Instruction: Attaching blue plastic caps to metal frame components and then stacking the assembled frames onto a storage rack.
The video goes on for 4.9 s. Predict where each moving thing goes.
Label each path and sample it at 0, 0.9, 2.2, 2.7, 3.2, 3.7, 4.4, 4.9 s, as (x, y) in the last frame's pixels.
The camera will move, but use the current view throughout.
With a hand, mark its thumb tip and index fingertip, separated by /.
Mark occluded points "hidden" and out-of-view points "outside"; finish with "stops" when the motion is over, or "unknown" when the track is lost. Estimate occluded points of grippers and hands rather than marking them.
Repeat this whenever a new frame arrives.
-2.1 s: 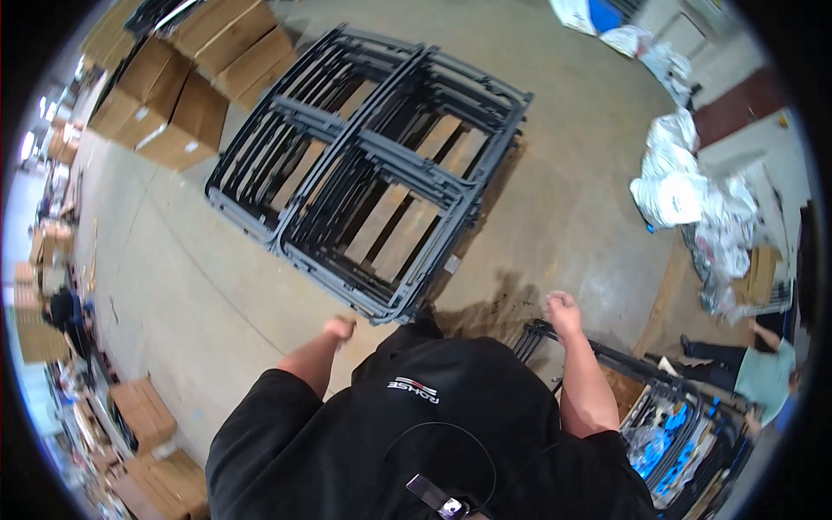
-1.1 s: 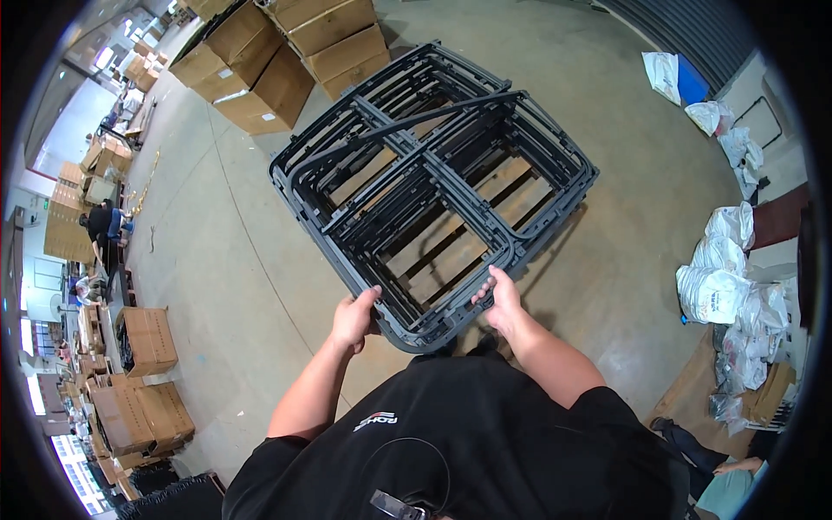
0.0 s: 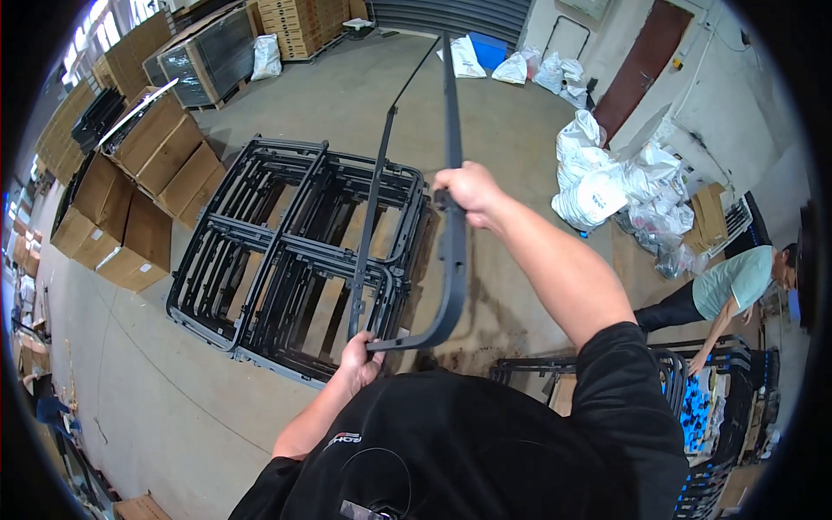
dark gray rectangular metal frame: (411, 201) (526, 412) (549, 417) (556, 414) (561, 425) (558, 414) stops
left hand: (370, 332)/(375, 336) (408, 373)/(407, 378) (647, 364)/(641, 361) (658, 344)/(651, 344) (666, 360)/(661, 356) (460, 346)/(454, 342) (396, 384)/(391, 387) (296, 394)/(299, 397)
right hand: (438, 180)/(441, 181) (560, 434)/(562, 429) (602, 517)/(591, 502) (601, 493)/(603, 495) (620, 504)/(626, 505) (512, 484)/(508, 484) (528, 448)/(528, 452) (481, 363)/(483, 363)

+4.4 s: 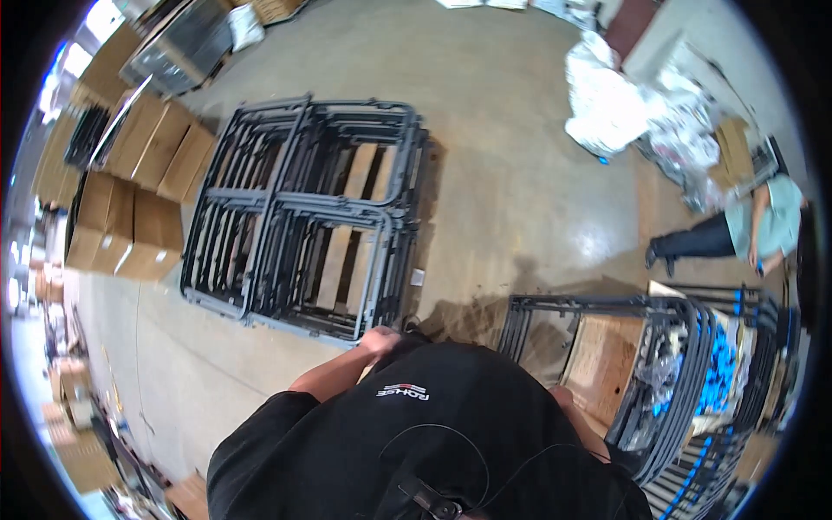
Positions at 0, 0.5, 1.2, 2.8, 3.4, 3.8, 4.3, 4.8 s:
dark gray rectangular metal frame: (239, 201) (239, 201) (239, 201) (239, 214) (231, 222) (214, 214) (230, 202) (295, 281)
left hand: (397, 336)/(395, 340) (303, 360)/(306, 362) (258, 424)/(262, 426) (185, 299)/(191, 303) (162, 290)/(166, 293) (166, 290)/(167, 291) (217, 310)/(218, 319) (285, 399)/(284, 400)
right hand: (547, 395)/(547, 399) (483, 305)/(486, 305) (412, 343)/(413, 345) (336, 436)/(343, 440) (230, 305)/(229, 300) (144, 278)/(147, 285) (87, 333)/(91, 327) (101, 403)/(111, 407)

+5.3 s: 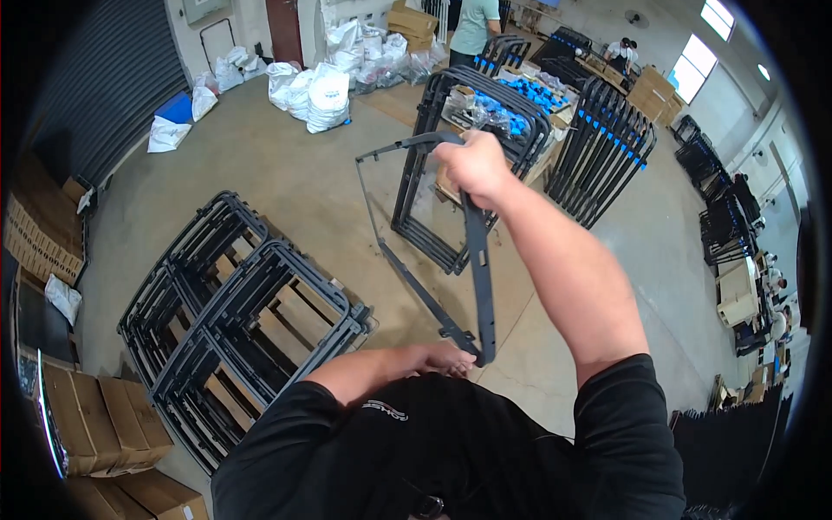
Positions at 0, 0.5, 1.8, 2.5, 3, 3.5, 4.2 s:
dark gray rectangular metal frame: (429, 247) (490, 230) (447, 185) (466, 177) stops
left hand: (473, 355)/(471, 367) (353, 277)/(354, 282) (403, 146)/(405, 151) (402, 164)/(401, 171) (402, 193)/(398, 199) (357, 325)/(362, 337) (385, 442)/(390, 440)
right hand: (437, 152)/(446, 156) (476, 134)/(482, 137) (421, 86)/(426, 92) (511, 187)/(515, 192) (501, 214)/(502, 221) (499, 240)/(498, 241) (332, 256)/(335, 256)

